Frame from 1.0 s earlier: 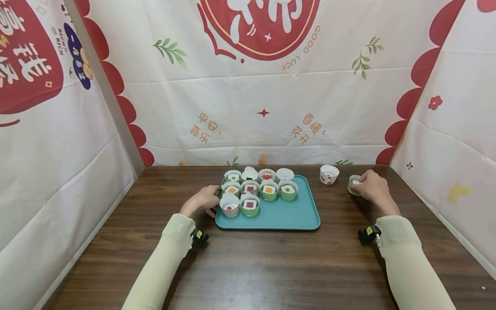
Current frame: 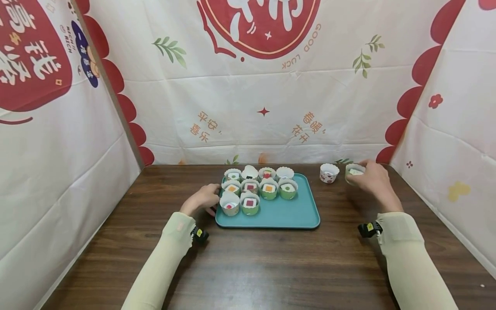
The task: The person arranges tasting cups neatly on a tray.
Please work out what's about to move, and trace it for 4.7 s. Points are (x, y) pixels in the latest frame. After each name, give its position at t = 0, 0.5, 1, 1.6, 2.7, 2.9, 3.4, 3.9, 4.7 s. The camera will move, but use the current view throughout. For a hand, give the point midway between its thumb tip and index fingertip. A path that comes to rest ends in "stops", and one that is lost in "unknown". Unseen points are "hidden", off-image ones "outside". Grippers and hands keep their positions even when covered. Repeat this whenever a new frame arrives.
green paper cup with white sushi piece: (354, 174) (345, 171) (332, 173) (313, 177) (283, 190) (280, 193) (273, 199) (271, 202) (270, 204)
right hand: (362, 171) (351, 168) (337, 169) (318, 174) (287, 189) (283, 191) (278, 195) (276, 198) (277, 200)

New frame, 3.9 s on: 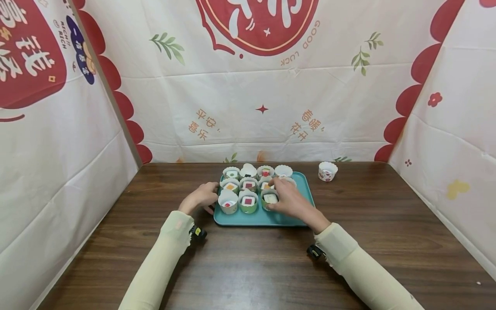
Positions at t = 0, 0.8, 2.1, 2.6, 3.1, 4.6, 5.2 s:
right hand: (275, 196) (276, 198) (281, 189) (302, 168) (333, 165) (337, 182) (339, 172)

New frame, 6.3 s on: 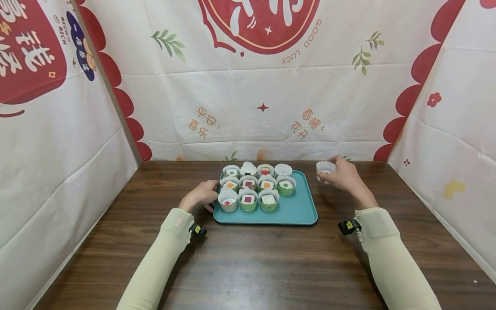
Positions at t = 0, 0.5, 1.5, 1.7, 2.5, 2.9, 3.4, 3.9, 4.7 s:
white patterned paper cup with red-topped piece: (325, 171) (313, 175) (290, 189) (288, 191) (288, 196) stops
right hand: (332, 168) (319, 172) (296, 188) (295, 190) (294, 194) (292, 192) (293, 190) (294, 184) (301, 175)

